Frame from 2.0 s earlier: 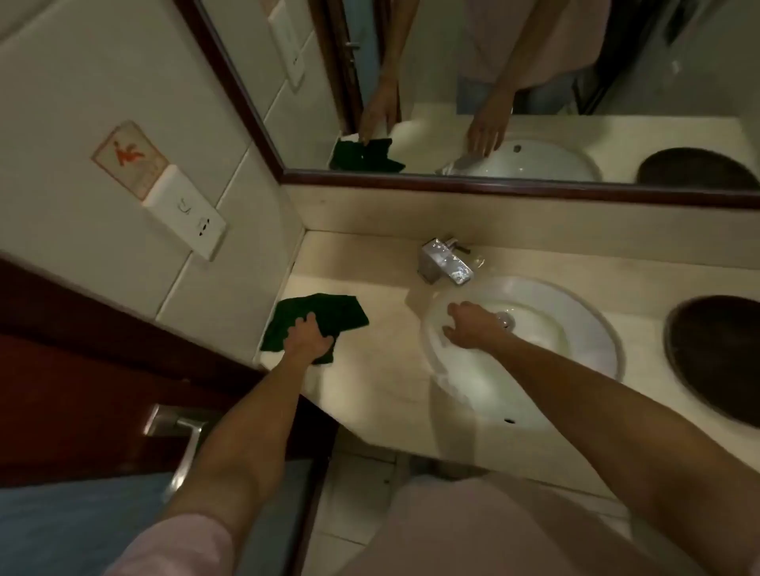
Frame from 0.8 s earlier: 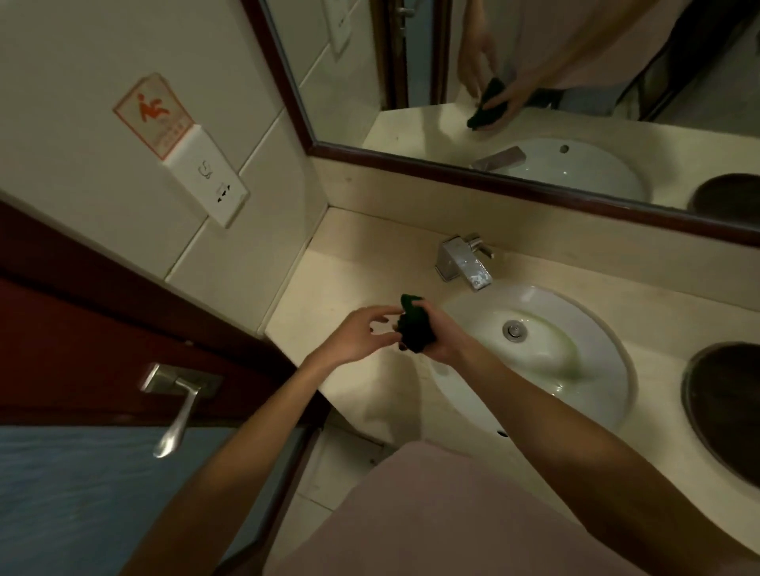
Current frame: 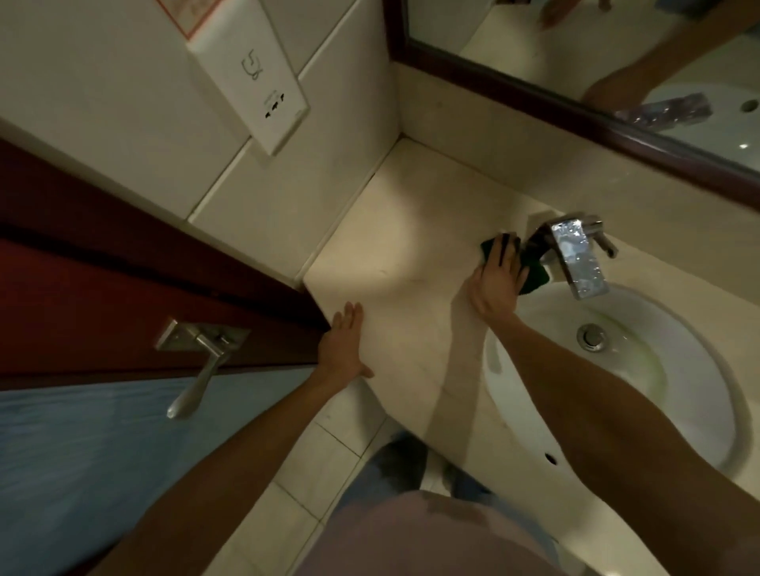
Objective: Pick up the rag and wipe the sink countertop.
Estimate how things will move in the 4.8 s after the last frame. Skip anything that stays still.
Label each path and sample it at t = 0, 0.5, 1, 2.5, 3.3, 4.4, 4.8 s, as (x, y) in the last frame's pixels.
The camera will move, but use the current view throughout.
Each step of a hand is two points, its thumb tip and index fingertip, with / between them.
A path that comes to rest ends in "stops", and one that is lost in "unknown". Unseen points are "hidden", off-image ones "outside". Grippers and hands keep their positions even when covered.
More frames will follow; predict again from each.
dark green rag: (514, 262) (490, 204) (411, 376) (506, 217) (461, 264) (521, 284) (564, 302)
left hand: (377, 381)/(356, 304) (375, 377)/(356, 303) (363, 370)/(356, 307) (389, 321)/(375, 274) (366, 362)/(357, 303) (401, 373)/(402, 329) (475, 339)/(485, 298)
right hand: (485, 269)/(503, 241) (456, 223)/(465, 199) (416, 420)/(389, 398) (486, 222)/(501, 209) (447, 285)/(448, 261) (512, 302)/(516, 273) (564, 294)/(570, 281)

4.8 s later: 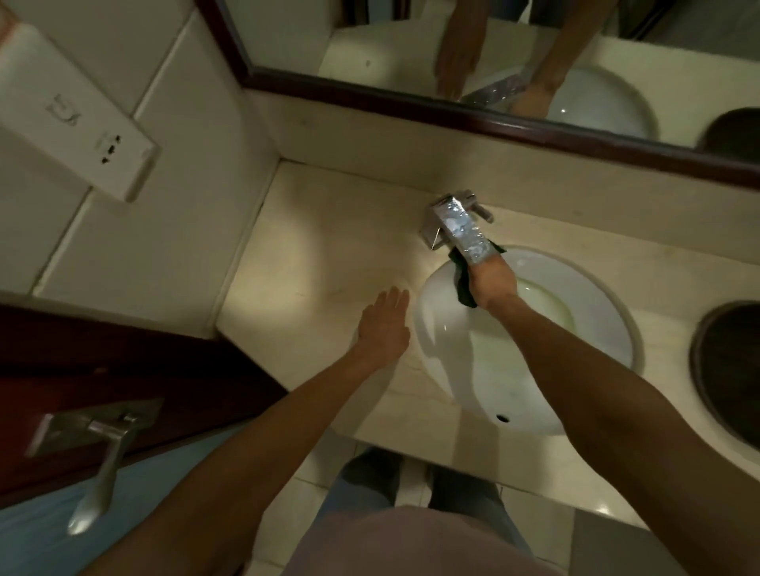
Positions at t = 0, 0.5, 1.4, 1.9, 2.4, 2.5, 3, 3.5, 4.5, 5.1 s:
dark green rag: (470, 273) (493, 228) (654, 297) (594, 239) (467, 278) (453, 283) (384, 337) (463, 446) (719, 499) (683, 368)
left hand: (403, 330)/(401, 290) (412, 321)/(403, 292) (446, 313)/(429, 279) (446, 316)/(431, 275) (369, 386)/(363, 337) (358, 418)/(354, 366) (346, 427)/(351, 377) (398, 422)/(409, 380) (573, 447)/(558, 441) (590, 437)/(591, 434)
right hand: (467, 265)/(470, 253) (472, 256)/(465, 215) (680, 287)/(704, 284) (573, 245)/(596, 239) (468, 256)/(460, 236) (463, 263)/(463, 247) (371, 346)/(356, 334) (439, 473)/(422, 441) (700, 477)/(737, 479) (651, 406)/(671, 369)

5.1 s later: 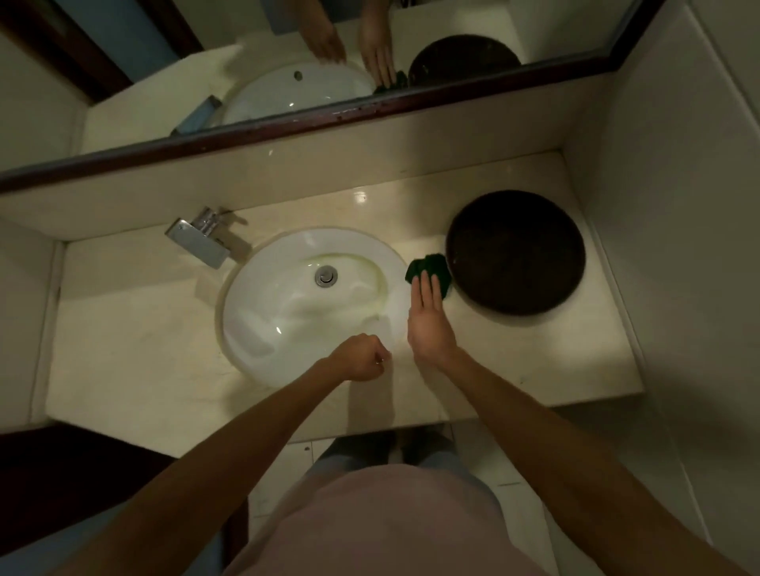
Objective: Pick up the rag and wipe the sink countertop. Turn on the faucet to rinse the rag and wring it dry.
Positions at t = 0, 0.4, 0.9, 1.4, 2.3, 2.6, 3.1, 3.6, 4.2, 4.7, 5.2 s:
dark green rag: (429, 276) (424, 198) (329, 214) (252, 231) (272, 288) (258, 288) (238, 288) (249, 291) (249, 279) (246, 284) (263, 291)
left hand: (375, 366)/(385, 362) (304, 308)/(286, 279) (235, 311)/(215, 290) (222, 320)/(214, 285) (216, 223)/(213, 217) (217, 214)/(222, 214) (225, 294)/(229, 306) (223, 273)/(232, 274) (232, 270)/(240, 269) (230, 274)/(253, 295) (234, 270)/(226, 271)
right hand: (420, 317)/(421, 280) (395, 218)/(412, 196) (331, 235)/(328, 205) (268, 249)/(248, 231) (266, 279)/(286, 267) (247, 281)/(258, 272) (222, 272)/(228, 271) (256, 304)/(276, 300) (266, 274)/(268, 291) (231, 267)/(236, 279) (285, 310)/(282, 315)

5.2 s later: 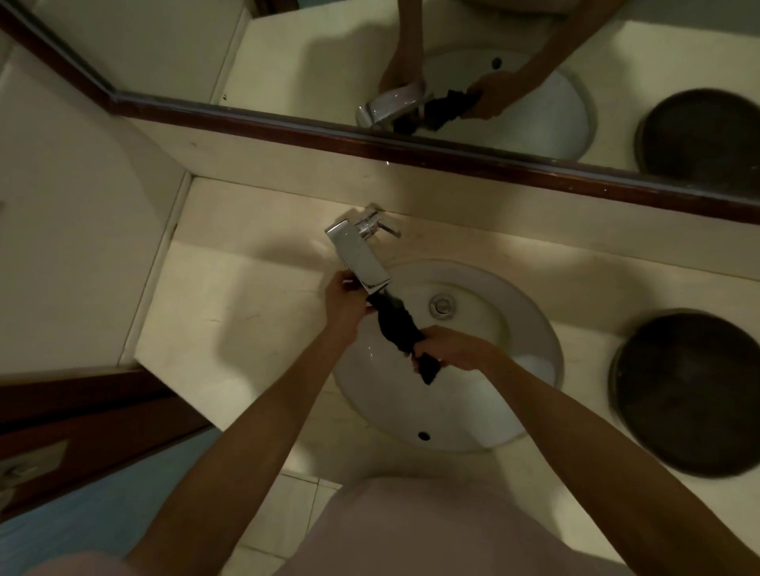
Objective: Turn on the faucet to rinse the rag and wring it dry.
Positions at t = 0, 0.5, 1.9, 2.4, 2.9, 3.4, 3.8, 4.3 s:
dark green rag: (398, 324) (392, 310) (392, 307) (371, 317) (374, 305) (428, 333) (459, 357) (447, 343)
left hand: (375, 289)/(364, 284) (365, 331)/(374, 315) (375, 296)/(379, 299) (357, 293)/(369, 310) (394, 234)/(390, 224) (404, 303)/(426, 264) (432, 342)/(439, 323) (433, 360)/(428, 358)
right hand: (417, 357)/(409, 357) (387, 298)/(379, 310) (400, 285)/(391, 300) (377, 293)/(373, 308) (374, 299)/(377, 299) (437, 334)/(422, 327) (455, 360)/(444, 367) (452, 364)/(446, 355)

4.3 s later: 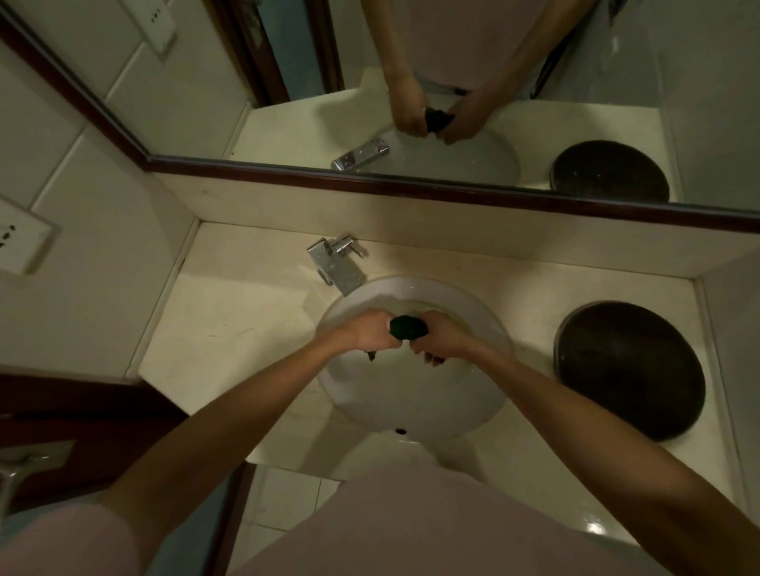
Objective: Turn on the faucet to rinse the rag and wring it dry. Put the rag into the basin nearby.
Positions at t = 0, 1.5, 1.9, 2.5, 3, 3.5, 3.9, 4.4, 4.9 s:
dark green rag: (407, 328) (424, 316) (420, 318) (420, 296) (422, 295) (421, 304) (426, 331) (599, 367) (643, 366)
left hand: (397, 343)/(393, 341) (412, 339)/(405, 332) (409, 330)/(403, 290) (404, 302)/(414, 264) (410, 299)/(403, 296) (423, 334)/(407, 321) (437, 350)/(417, 346) (578, 370)/(577, 353) (610, 374)/(619, 358)
right hand: (413, 344)/(408, 338) (426, 333)/(436, 332) (417, 329)/(410, 289) (409, 287)/(415, 318) (424, 310)/(437, 310) (431, 301)/(434, 285) (434, 333)/(434, 330) (599, 392)/(607, 378) (668, 382)/(664, 374)

